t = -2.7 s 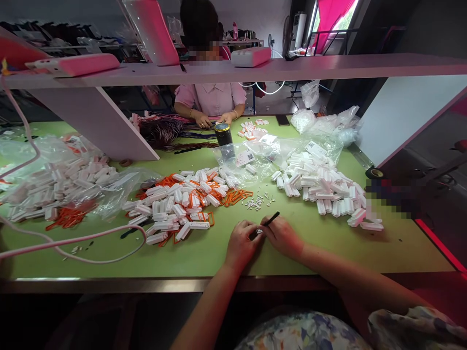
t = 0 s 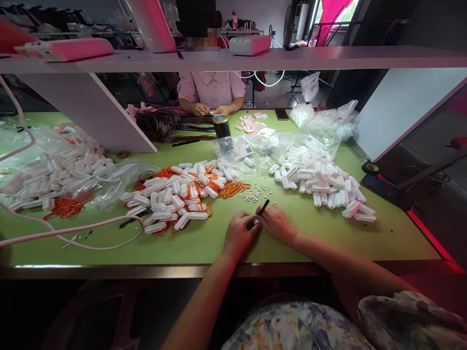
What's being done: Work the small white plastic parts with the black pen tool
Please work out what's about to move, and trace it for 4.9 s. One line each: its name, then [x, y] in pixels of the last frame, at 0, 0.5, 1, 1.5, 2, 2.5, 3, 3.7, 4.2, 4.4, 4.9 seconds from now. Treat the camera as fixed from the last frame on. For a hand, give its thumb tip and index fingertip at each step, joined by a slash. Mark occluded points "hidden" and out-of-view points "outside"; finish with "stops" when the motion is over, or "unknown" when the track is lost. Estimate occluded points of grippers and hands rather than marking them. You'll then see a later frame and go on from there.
black pen tool: [263, 209] [271, 201] [269, 203] [269, 203] [267, 205] [285, 194] [278, 226] [317, 169] [292, 207] [283, 219] [289, 206]
small white plastic part: [256, 222] [257, 220] [257, 221] [257, 221] [257, 221] [262, 219] [260, 218] [324, 159] hidden hidden hidden
small white plastic part: hidden hidden hidden hidden hidden hidden hidden hidden [212, 216] [247, 224] [258, 221]
left hand: [258, 223]/[259, 221] [260, 224]/[259, 220] [260, 223]/[259, 220] [259, 223]/[259, 221] [259, 223]/[259, 221] [260, 223]/[259, 220] [257, 222]/[257, 218] [222, 213]/[227, 205] [213, 220]/[214, 216] [248, 226]/[247, 223] [260, 224]/[260, 221]
right hand: [254, 215]/[255, 218] [259, 211]/[260, 216] [258, 213]/[259, 217] [257, 213]/[258, 218] [257, 214]/[258, 217] [268, 199]/[266, 205] [262, 222]/[259, 218] [319, 159]/[312, 152] [280, 193]/[277, 186] [266, 210]/[261, 208] [271, 207]/[273, 214]

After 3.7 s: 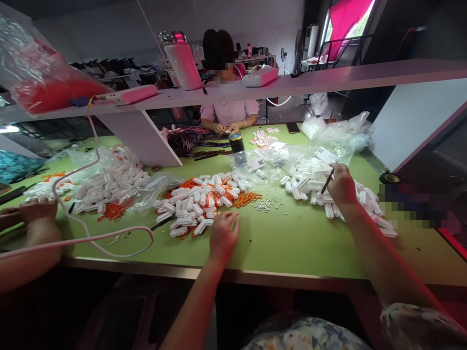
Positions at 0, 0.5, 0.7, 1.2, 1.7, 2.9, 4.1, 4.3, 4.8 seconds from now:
black pen tool: [328, 181] [301, 217] [293, 229] [299, 216] [296, 217] [292, 216] [291, 213] [290, 214] [286, 219]
small white plastic part: hidden [227, 224] [258, 233] [269, 231] stops
left hand: [236, 221]/[240, 214] [228, 227]/[228, 224] [259, 235]/[259, 232] [271, 234]/[271, 231] stops
right hand: [329, 171]/[321, 164] [290, 204]/[286, 197] [276, 219]/[272, 217] [281, 217]/[284, 225] [279, 218]/[283, 227] [276, 219]/[280, 227] [277, 218]/[281, 227] [276, 219]/[280, 227] [274, 224]/[277, 230]

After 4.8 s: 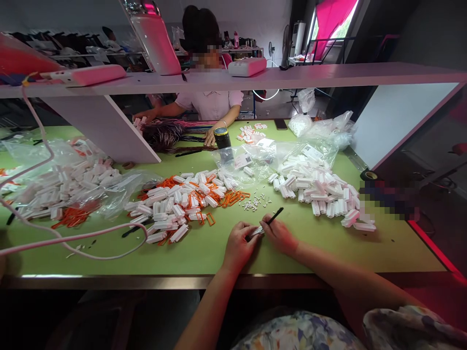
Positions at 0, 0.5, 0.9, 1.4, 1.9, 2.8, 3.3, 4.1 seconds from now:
black pen tool: [274, 218] [277, 215] [268, 221] [276, 217] [266, 224] [264, 221] [276, 216] [267, 221]

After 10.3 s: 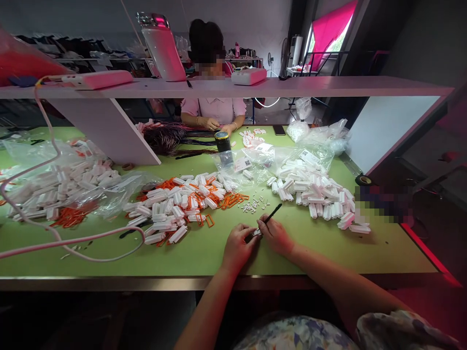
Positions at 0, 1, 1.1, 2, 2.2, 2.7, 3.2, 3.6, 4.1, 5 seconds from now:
black pen tool: [271, 215] [270, 218] [268, 220] [264, 223] [265, 223] [271, 220] [260, 225] [272, 217] [268, 220] [269, 221]
right hand: [259, 222]/[259, 228] [258, 226]/[257, 230] stops

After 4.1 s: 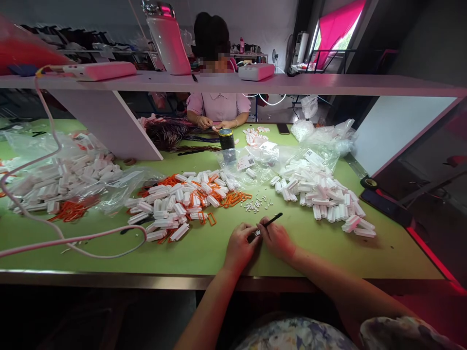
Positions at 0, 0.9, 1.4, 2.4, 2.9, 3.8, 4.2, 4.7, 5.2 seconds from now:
black pen tool: [271, 221] [272, 222] [274, 219] [273, 220] [264, 223] [269, 221] [279, 238] [319, 194] [290, 216]
left hand: [258, 234]/[261, 232] [257, 234]/[257, 232] [258, 234]/[258, 233] [257, 234]/[257, 233] [256, 234]/[257, 233] [257, 234]/[256, 233] [258, 240]/[255, 226] [196, 219]/[204, 208] [212, 222]/[217, 218]
right hand: [258, 226]/[258, 230] [258, 226]/[258, 231] [260, 225]/[260, 231] [259, 226]/[260, 232] [255, 228]/[257, 233] [257, 226]/[257, 232] [260, 232]/[259, 232] [314, 183]/[318, 174] [282, 202]/[278, 194]

